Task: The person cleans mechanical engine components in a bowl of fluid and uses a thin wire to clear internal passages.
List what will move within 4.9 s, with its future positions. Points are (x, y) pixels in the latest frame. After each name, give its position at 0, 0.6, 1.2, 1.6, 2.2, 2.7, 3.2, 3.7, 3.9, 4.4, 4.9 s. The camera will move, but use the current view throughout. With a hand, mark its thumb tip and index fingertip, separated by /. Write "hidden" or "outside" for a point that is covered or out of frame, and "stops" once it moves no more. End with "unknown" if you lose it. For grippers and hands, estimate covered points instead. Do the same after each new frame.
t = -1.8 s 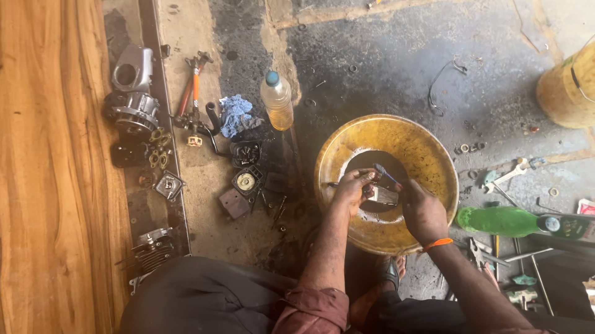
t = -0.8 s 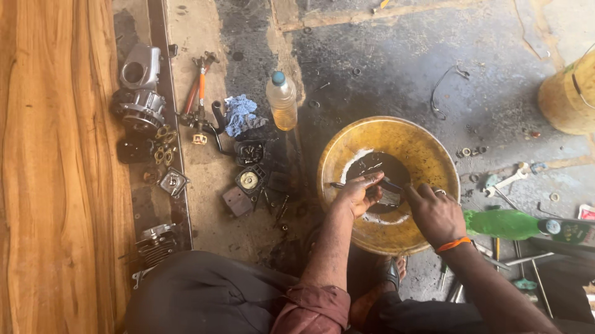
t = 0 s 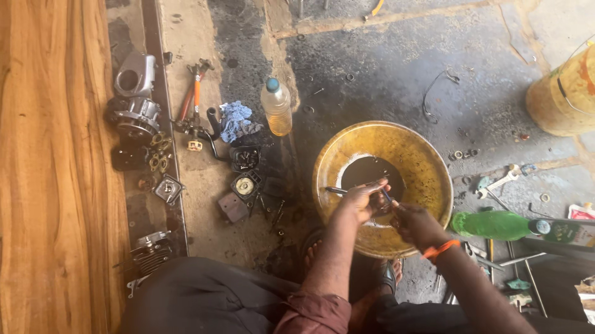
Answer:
blue and red toothbrush: (393, 203) (394, 203) (395, 202) (399, 199) (404, 197) (398, 206) (400, 204) (398, 202) (392, 207) (405, 200) (408, 197)
left hand: (383, 180)/(383, 182) (385, 171)/(381, 181) (385, 173)/(391, 177) (390, 172)/(394, 179) (391, 175)/(387, 189) (388, 177)/(396, 178) (387, 180)/(391, 176) (387, 178)/(381, 180) (384, 180)/(387, 177) (386, 173)/(391, 182) (387, 181)/(383, 189)
right hand: (393, 213)/(391, 198) (394, 204)/(387, 206) (402, 201)/(394, 209) (407, 212)/(406, 202) (408, 206)/(414, 203) (407, 205)/(398, 216) (406, 202)/(400, 212) (407, 213)/(410, 211) (397, 209)/(390, 209) (404, 203)/(409, 199) (408, 203)/(418, 205)

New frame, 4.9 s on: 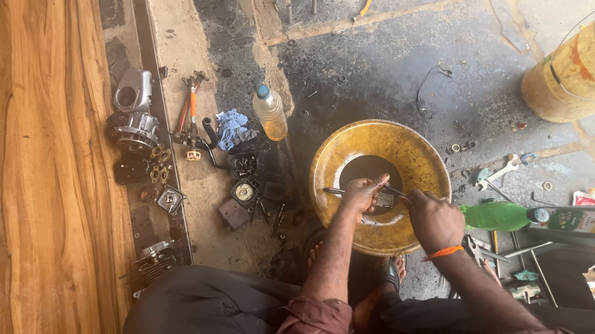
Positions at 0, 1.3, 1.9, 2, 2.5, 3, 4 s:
blue and red toothbrush: (403, 195) (406, 187) (390, 190) (388, 191) (379, 189) (386, 182) (356, 190)
flat paintbrush: (376, 199) (376, 199) (376, 199) (376, 199) (376, 199) (376, 199) (344, 173)
small metal engine parts: (378, 190) (355, 189) (365, 185) (365, 182) (357, 184) (345, 181) (337, 181)
left hand: (383, 180)/(379, 188) (356, 171)/(368, 173) (364, 175)/(374, 179) (363, 172)/(374, 175) (354, 171)/(359, 174) (337, 162)/(344, 172) (333, 165)/(339, 163)
right hand: (403, 201)/(414, 202) (409, 190)/(413, 191) (387, 191)/(391, 189) (387, 194)/(390, 191) (385, 198)/(387, 194) (385, 185)/(390, 190) (353, 193)/(354, 186)

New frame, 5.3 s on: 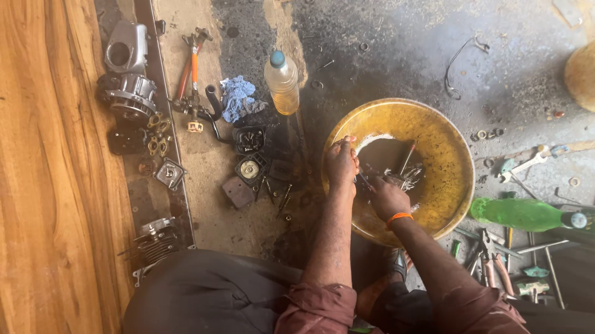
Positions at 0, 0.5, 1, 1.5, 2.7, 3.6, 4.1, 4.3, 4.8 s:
blue and red toothbrush: (370, 186) (403, 175) (398, 185) (399, 191) (416, 188) (413, 184) stops
flat paintbrush: (401, 173) (400, 192) (406, 195) stops
small metal engine parts: (353, 158) (380, 191) (364, 184) (377, 185) (377, 191) (382, 187) (371, 184) (377, 179) (384, 179)
left hand: (350, 140)/(355, 143) (386, 172)/(386, 182) (363, 166)/(364, 177) (376, 169)/(379, 180) (378, 163)/(383, 176) (382, 166)/(386, 177) (376, 167)/(380, 169) (372, 167)/(381, 167) (388, 169)/(391, 166)
right hand: (370, 194)/(374, 183) (389, 190)/(397, 180) (400, 191)/(397, 187) (405, 202)/(405, 196) (416, 194)/(418, 197) (418, 198)/(417, 189) (393, 192)/(395, 187) (412, 187)/(407, 192) (424, 196)/(424, 184)

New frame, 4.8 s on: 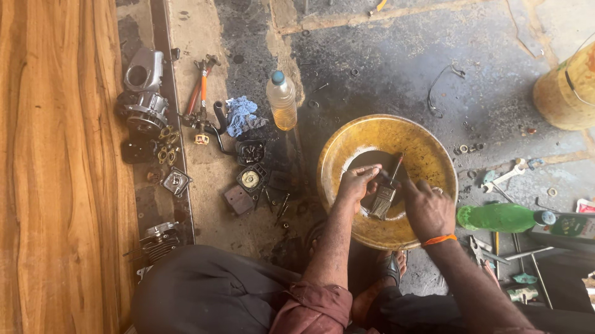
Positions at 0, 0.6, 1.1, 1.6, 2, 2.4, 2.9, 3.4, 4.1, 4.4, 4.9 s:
blue and red toothbrush: (397, 182) (399, 181) (406, 189) (398, 192) (410, 184) (397, 190) (395, 188) (393, 187) (400, 182) (390, 183) (388, 186)
left hand: (376, 172)/(379, 169) (383, 173)/(382, 170) (386, 175)/(387, 168) (386, 173)/(390, 164) (389, 173)/(388, 169) (379, 171)/(380, 173) (366, 170)/(371, 171) (360, 169)/(369, 172) (366, 169)/(379, 176) (372, 166)/(374, 168) (374, 169)/(378, 170)
right hand: (408, 194)/(408, 184) (410, 195)/(412, 186) (414, 198)/(418, 201) (401, 199)/(394, 207) (417, 194)/(425, 195) (405, 196)/(391, 213) (386, 198)/(391, 200) (401, 197)/(399, 190) (407, 192)/(403, 185) (400, 194)/(404, 187) (398, 195)/(400, 194)

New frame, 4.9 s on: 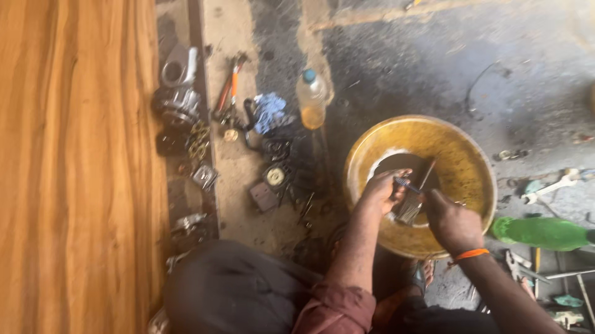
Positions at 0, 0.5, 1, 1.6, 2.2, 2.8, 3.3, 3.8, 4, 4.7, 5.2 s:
blue and red toothbrush: (416, 191) (416, 189) (431, 184) (389, 190) (410, 176) (432, 182) (424, 194) (425, 192) (439, 194) (430, 197) (419, 196)
small metal engine parts: (398, 186) (394, 186) (384, 186) (378, 185) (381, 182) (395, 192) (389, 185) (394, 187) (394, 186) (396, 188) (385, 187)
left hand: (402, 172)/(406, 173) (398, 175)/(401, 176) (380, 175)/(386, 183) (370, 173)/(381, 183) (385, 173)/(385, 184) (397, 180)/(400, 185) (388, 175)/(393, 178) (390, 174)/(396, 174) (393, 176)/(394, 176) (394, 175)/(401, 182) (384, 175)/(388, 179)
right hand: (427, 201)/(430, 200) (425, 199)/(428, 198) (423, 188)/(433, 191) (387, 195)/(389, 189) (392, 188)/(396, 184) (422, 191)/(431, 194) (429, 210)/(420, 206) (427, 205)/(429, 198) (439, 202)/(438, 196) (429, 203)/(432, 201) (408, 195)/(411, 194)

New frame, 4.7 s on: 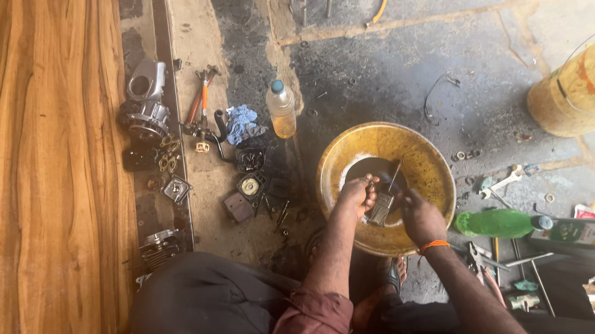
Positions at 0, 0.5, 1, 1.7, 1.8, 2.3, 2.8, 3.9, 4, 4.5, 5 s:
blue and red toothbrush: (401, 191) (391, 191) (381, 190) (387, 187) (396, 182) (386, 173) (375, 178) (398, 186) (400, 188) (406, 186) (396, 200)
small metal engine parts: (370, 185) (360, 184) (364, 181) (365, 183) (365, 188) (350, 185) (352, 185) (367, 177) (368, 174) (383, 184) (382, 181)
left hand: (368, 172)/(374, 179) (359, 173)/(363, 177) (364, 174)/(366, 178) (368, 177)/(370, 180) (367, 175)/(369, 179) (348, 171)/(355, 183) (351, 171)/(355, 177) (369, 164)/(375, 173) (374, 167)/(378, 176) (385, 174)/(386, 186) (386, 179)/(388, 179)
right hand: (401, 197)/(403, 195) (381, 191)/(385, 190) (386, 200)/(388, 198) (390, 195)/(392, 192) (399, 193)/(398, 189) (384, 186)/(393, 184) (366, 183)/(373, 172) (405, 193)/(397, 198) (411, 195)/(401, 207) (417, 207)/(415, 194) (400, 207)/(391, 206)

